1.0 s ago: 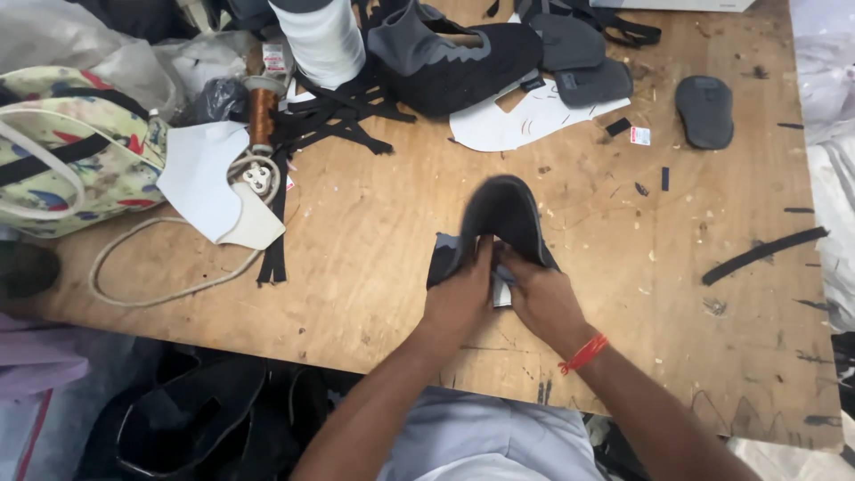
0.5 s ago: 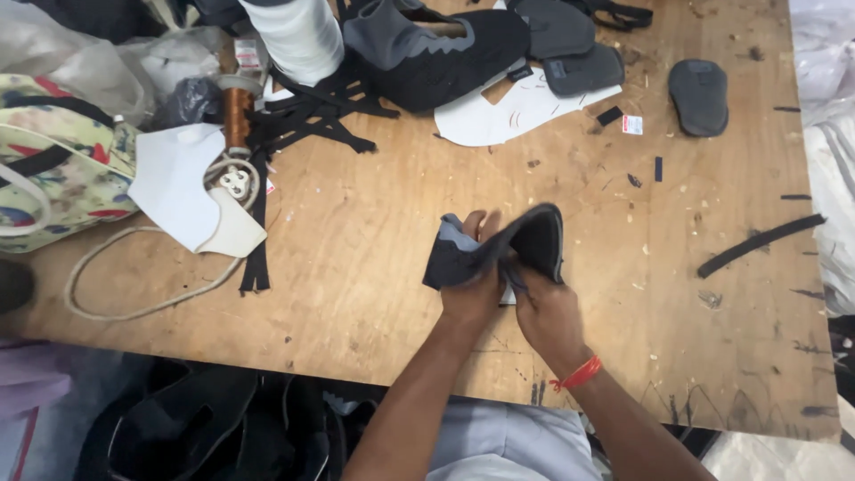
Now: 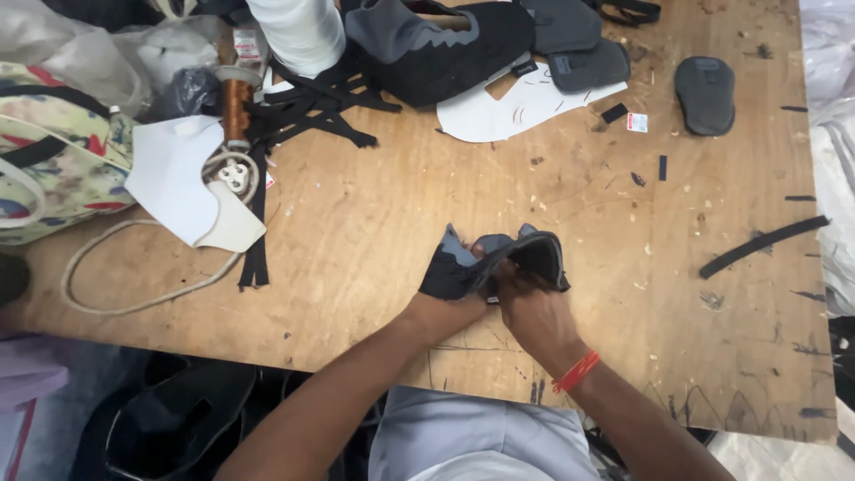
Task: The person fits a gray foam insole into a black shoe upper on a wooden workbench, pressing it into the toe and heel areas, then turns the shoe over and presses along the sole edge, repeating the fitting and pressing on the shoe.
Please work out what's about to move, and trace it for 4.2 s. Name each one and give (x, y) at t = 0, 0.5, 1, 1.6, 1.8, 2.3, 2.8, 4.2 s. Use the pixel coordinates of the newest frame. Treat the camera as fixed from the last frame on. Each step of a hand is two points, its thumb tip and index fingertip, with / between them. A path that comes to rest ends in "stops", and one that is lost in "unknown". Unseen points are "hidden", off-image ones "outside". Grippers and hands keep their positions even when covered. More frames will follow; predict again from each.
black and gray shoe upper: (494, 263) (498, 251) (502, 272) (511, 261) (520, 260) (462, 231) (438, 243) (452, 242)
left hand: (485, 266)/(502, 252) (474, 302)/(476, 288) (497, 303)/(513, 262) (478, 330)/(480, 328) (509, 314)/(498, 307) (467, 270)/(467, 267) (445, 267)/(451, 252) (474, 251)/(474, 236)
right hand: (509, 292)/(496, 272) (511, 284)/(497, 261) (514, 302)/(492, 264) (533, 290)/(523, 277) (552, 288)/(534, 272) (474, 290)/(475, 251) (478, 270)/(475, 256) (492, 283)/(487, 267)

